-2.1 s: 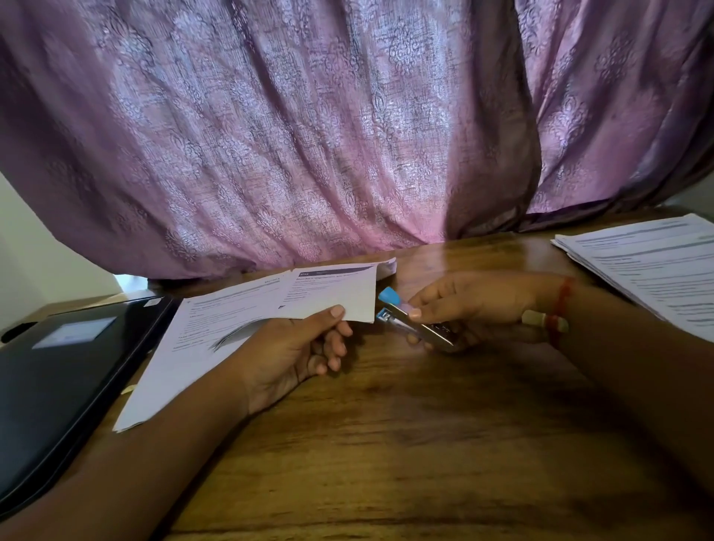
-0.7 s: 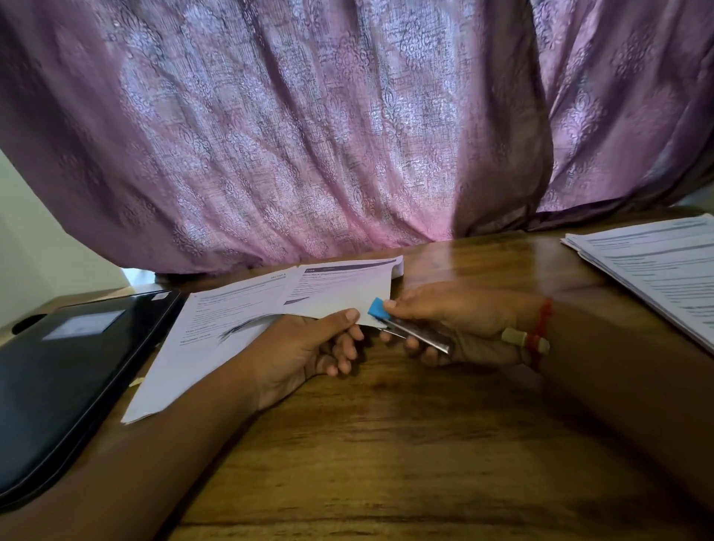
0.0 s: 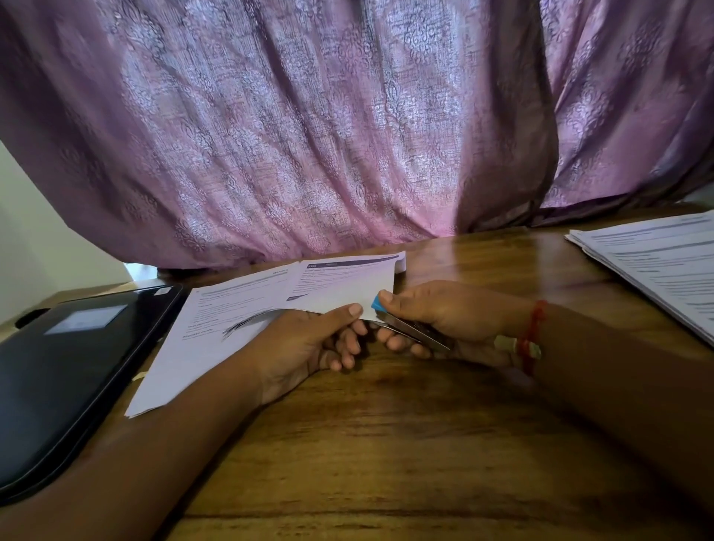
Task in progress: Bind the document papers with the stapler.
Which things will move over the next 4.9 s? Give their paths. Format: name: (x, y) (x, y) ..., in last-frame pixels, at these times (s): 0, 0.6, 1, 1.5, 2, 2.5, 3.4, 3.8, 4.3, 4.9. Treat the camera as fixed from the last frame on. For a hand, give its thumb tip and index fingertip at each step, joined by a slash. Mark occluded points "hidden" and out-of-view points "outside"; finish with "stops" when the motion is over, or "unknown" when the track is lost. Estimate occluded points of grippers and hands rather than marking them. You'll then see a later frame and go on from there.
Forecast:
metal stapler with blue tip: (411, 327) (408, 330) (443, 309) (476, 286) (495, 295) stops
paper set with dark heading bars: (329, 292) (329, 292) (328, 292) (334, 292) (339, 292) (344, 284) (351, 301) (308, 314) (234, 349) (229, 343)
left hand: (361, 307)/(368, 332) (360, 306)/(369, 331) (361, 305)/(370, 331) (360, 308)/(368, 333) (369, 313)/(376, 341) (235, 239)/(301, 257) (297, 300)/(301, 282) (250, 310)/(260, 293) (171, 340)/(167, 321) (178, 340)/(165, 328)
right hand: (373, 291)/(373, 336) (370, 294)/(376, 333) (407, 286)/(424, 315) (452, 297)/(492, 296) (388, 282)/(385, 295) (402, 297)/(397, 289) (409, 307)/(401, 299) (377, 303)/(365, 293) (304, 330)/(314, 332) (282, 347)/(300, 334)

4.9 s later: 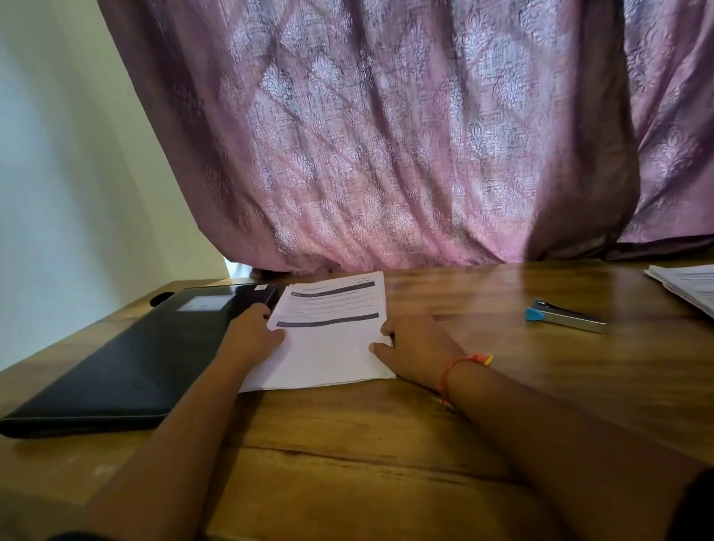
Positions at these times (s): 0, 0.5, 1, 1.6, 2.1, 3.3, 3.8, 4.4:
paper set with gray header and text: (694, 286) (694, 286) (694, 286) (694, 286) outside outside (472, 244) (453, 232)
left hand: (282, 327)/(271, 316) (287, 327)/(280, 318) (329, 309)/(351, 286) outside/(703, 342) outside (674, 263)/(683, 255) (407, 228)/(413, 221) (412, 269)/(411, 251)
right hand: (370, 341)/(383, 333) (360, 343)/(380, 334) (426, 318)/(442, 290) outside outside outside (529, 256)/(518, 253) (507, 261)/(503, 249)

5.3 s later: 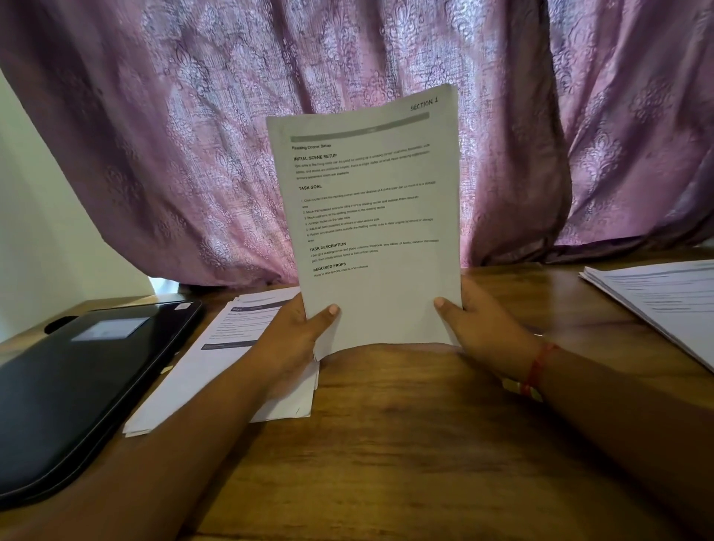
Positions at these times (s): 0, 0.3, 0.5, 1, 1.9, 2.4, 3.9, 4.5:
paper set with gray header and text: (374, 226) (378, 232) (383, 247) (386, 244) (378, 241) (383, 247) (387, 295) (385, 311)
left hand: (340, 304)/(341, 282) (342, 310)/(345, 289) (337, 302)/(343, 285) (344, 315)/(356, 297) (344, 318)/(343, 295) (331, 304)/(333, 283) (338, 319)/(351, 297) (387, 327)/(396, 333)
right hand: (435, 297)/(425, 274) (438, 296)/(430, 275) (438, 294)/(427, 278) (441, 288)/(431, 276) (433, 303)/(418, 284) (440, 296)/(424, 285) (450, 278)/(431, 278) (429, 289)/(411, 291)

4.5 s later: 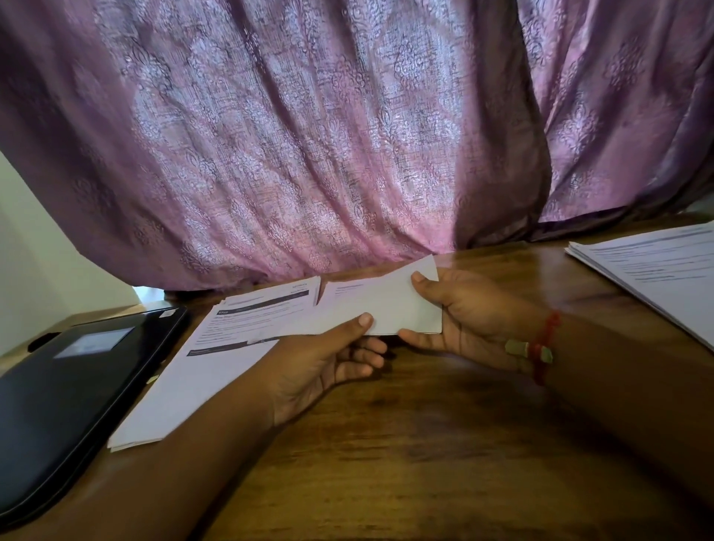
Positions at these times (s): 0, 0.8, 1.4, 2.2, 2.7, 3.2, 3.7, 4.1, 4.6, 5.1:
paper set with gray header and text: (363, 303) (370, 307) (374, 311) (369, 310) (367, 310) (365, 310) (365, 309) (372, 305) (379, 301) (377, 302)
left hand: (366, 319)/(379, 324) (374, 334)/(384, 335) (388, 326)/(403, 350) (389, 329)/(399, 356) (389, 329)/(398, 355) (387, 327)/(397, 352) (386, 327)/(396, 352) (392, 312)/(410, 340) (420, 313)/(429, 339) (417, 318)/(427, 343)
right hand: (409, 277)/(392, 280) (416, 310)/(401, 306) (410, 312)/(393, 312) (408, 330)/(412, 342) (413, 325)/(411, 346) (415, 324)/(413, 348) (414, 320)/(419, 349) (417, 317)/(431, 343) (421, 312)/(436, 338) (425, 323)/(432, 343)

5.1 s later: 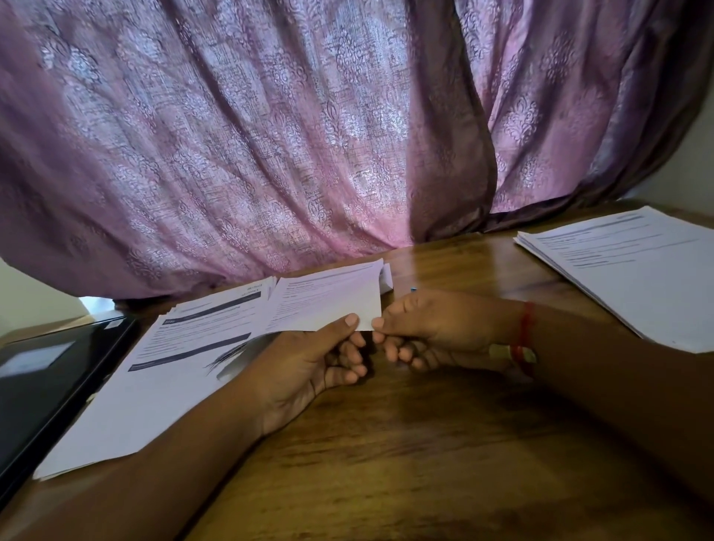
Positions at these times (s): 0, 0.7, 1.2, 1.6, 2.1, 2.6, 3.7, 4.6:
metal stapler with blue tip: hidden (428, 300) (404, 337) (406, 332) (404, 330) (399, 333) (398, 341) (450, 293)
right hand: (368, 322)/(375, 342) (415, 309)/(430, 298) (394, 328)/(392, 346) (396, 318)/(390, 340) (387, 313)/(382, 337) (366, 297)/(365, 330) (359, 303)/(371, 346) (431, 305)/(451, 294)

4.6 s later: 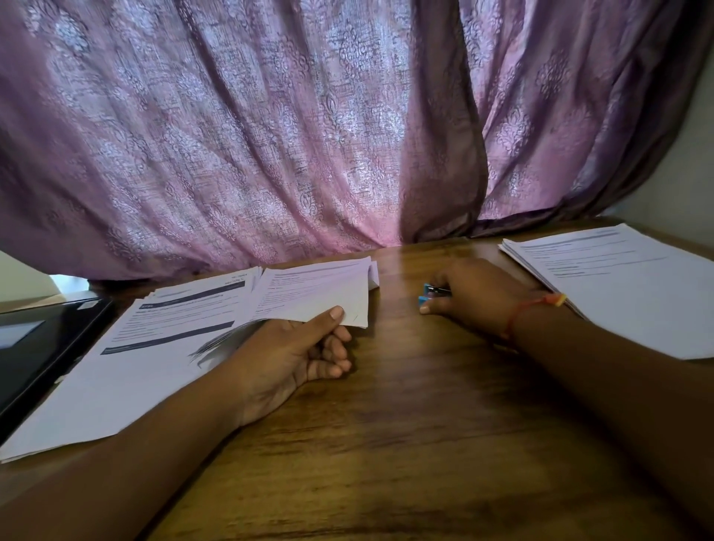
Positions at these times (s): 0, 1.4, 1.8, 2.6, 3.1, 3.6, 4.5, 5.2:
metal stapler with blue tip: (436, 293) (457, 299) stops
paper set with gray header and text: (303, 297) (317, 314) (295, 292) (180, 358) (193, 335) stops
paper set with half-blank top page: (617, 284) (617, 284) (617, 284) (617, 284) (617, 284) (617, 284) (671, 292) (668, 288)
left hand: (341, 311)/(355, 337) (251, 314)/(257, 307) (221, 306)/(219, 277) (71, 378)/(74, 354) (155, 326)/(151, 313) (424, 260)/(425, 258) (573, 270)/(554, 263) (564, 269)/(551, 262)
right hand: (417, 304)/(436, 294) (368, 317)/(354, 303) (350, 300)/(335, 288) (211, 364)/(228, 360) (257, 315)/(280, 281) (477, 247)/(504, 235) (656, 258)/(668, 243) (657, 250)/(671, 238)

